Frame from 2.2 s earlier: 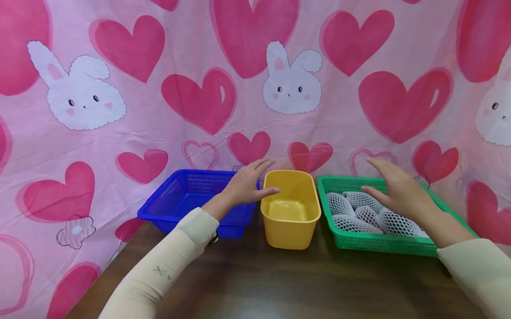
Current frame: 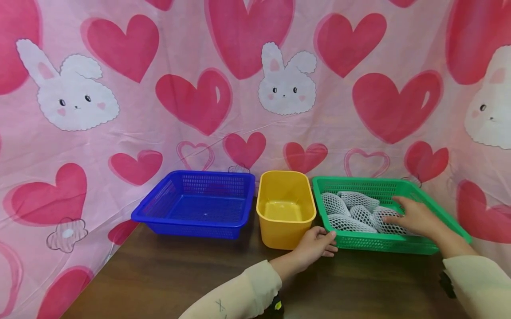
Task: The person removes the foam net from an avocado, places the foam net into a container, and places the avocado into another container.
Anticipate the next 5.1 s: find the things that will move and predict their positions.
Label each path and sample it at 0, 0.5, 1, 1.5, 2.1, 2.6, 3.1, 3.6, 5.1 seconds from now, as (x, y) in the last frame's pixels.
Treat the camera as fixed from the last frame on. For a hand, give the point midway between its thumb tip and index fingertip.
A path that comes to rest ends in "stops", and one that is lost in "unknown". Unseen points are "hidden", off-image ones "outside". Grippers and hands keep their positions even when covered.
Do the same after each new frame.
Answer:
dark green avocado: (387, 221) (387, 221) (383, 217) (383, 218) (385, 215) (389, 206) (384, 198) (373, 197) (326, 242)
white foam net: (386, 221) (386, 221) (383, 217) (382, 218) (384, 215) (387, 206) (383, 198) (370, 197) (323, 242)
left hand: (336, 236) (335, 234) (335, 233) (335, 233) (335, 232) (335, 233) (335, 233) (334, 243) (286, 253)
right hand: (391, 211) (388, 217) (385, 220) (387, 221) (391, 217) (394, 210) (388, 200) (374, 199) (321, 245)

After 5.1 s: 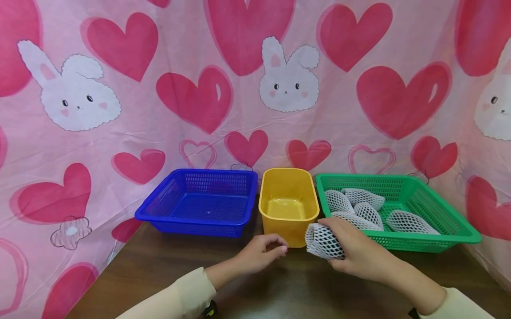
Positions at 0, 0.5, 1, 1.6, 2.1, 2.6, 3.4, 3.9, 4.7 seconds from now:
dark green avocado: (327, 242) (308, 261) (297, 272) (296, 274) (298, 271) (301, 272) (302, 273) (302, 273) (298, 271)
white foam net: (324, 242) (306, 261) (295, 272) (294, 274) (297, 271) (301, 272) stops
left hand: (288, 252) (279, 261) (277, 267) (281, 272) (282, 274) (283, 274) (288, 269) (293, 271) (295, 275)
right hand: (324, 244) (304, 265) (294, 276) (293, 277) (296, 271) (306, 275) (305, 279) stops

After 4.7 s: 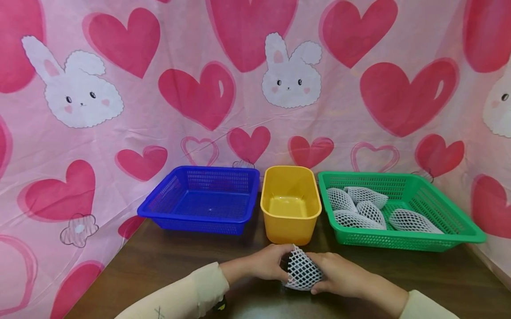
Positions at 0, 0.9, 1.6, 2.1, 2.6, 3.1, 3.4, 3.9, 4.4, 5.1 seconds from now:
dark green avocado: (299, 269) (289, 263) (274, 254) (267, 250) (263, 248) (258, 247) stops
white foam net: (303, 269) (304, 268) (312, 261) (314, 249) (304, 211) (291, 186) (286, 184) (278, 190) (277, 195) (277, 199)
left hand: (296, 273) (288, 265) (274, 256) (263, 251) (259, 249) (255, 248) stops
right hand: (304, 279) (309, 275) (320, 265) (322, 249) (313, 210) (301, 187) (294, 189) (286, 198) (281, 203) (281, 207)

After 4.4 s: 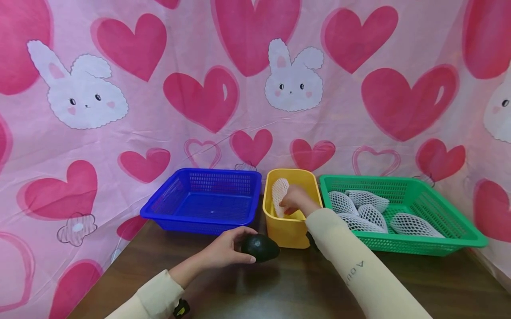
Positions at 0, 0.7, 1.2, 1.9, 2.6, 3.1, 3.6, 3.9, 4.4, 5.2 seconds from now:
dark green avocado: (259, 247) (260, 247) (259, 248) (259, 247) (254, 239) (238, 218) (215, 194) (204, 189) (192, 190) (185, 197)
white foam net: (280, 196) (280, 200) (279, 204) (287, 208) stops
left hand: (257, 249) (257, 250) (256, 250) (256, 249) (249, 242) (233, 220) (211, 196) (198, 191) (187, 191) (181, 200)
right hand: (283, 205) (282, 209) (280, 210) (280, 208) (280, 195) (272, 196) (256, 221) (249, 232) (246, 228) (245, 223)

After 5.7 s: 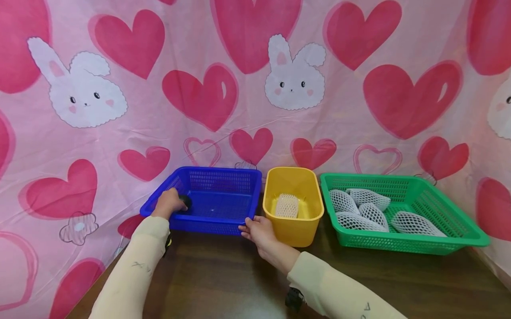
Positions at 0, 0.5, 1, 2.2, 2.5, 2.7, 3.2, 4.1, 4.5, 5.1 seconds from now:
left hand: (179, 206) (176, 207) (177, 212) (177, 207) (179, 203) (180, 199) (191, 192) (234, 202) (260, 218) (300, 239)
right hand: (246, 221) (246, 221) (246, 221) (246, 221) (248, 226) (248, 230) (254, 233) (304, 210) (328, 201) (359, 191)

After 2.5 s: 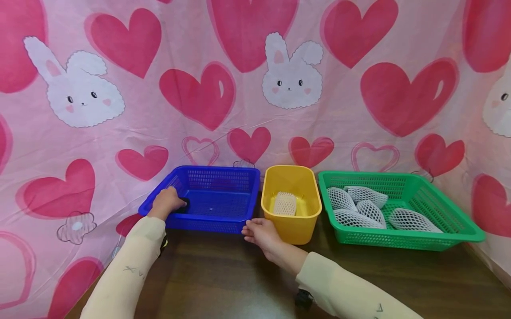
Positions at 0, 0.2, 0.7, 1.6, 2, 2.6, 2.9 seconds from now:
left hand: (177, 202) (179, 198) (190, 191) (232, 200) (258, 216) (298, 236) (316, 239)
right hand: (246, 224) (246, 228) (252, 231) (302, 207) (325, 199) (356, 189) (374, 186)

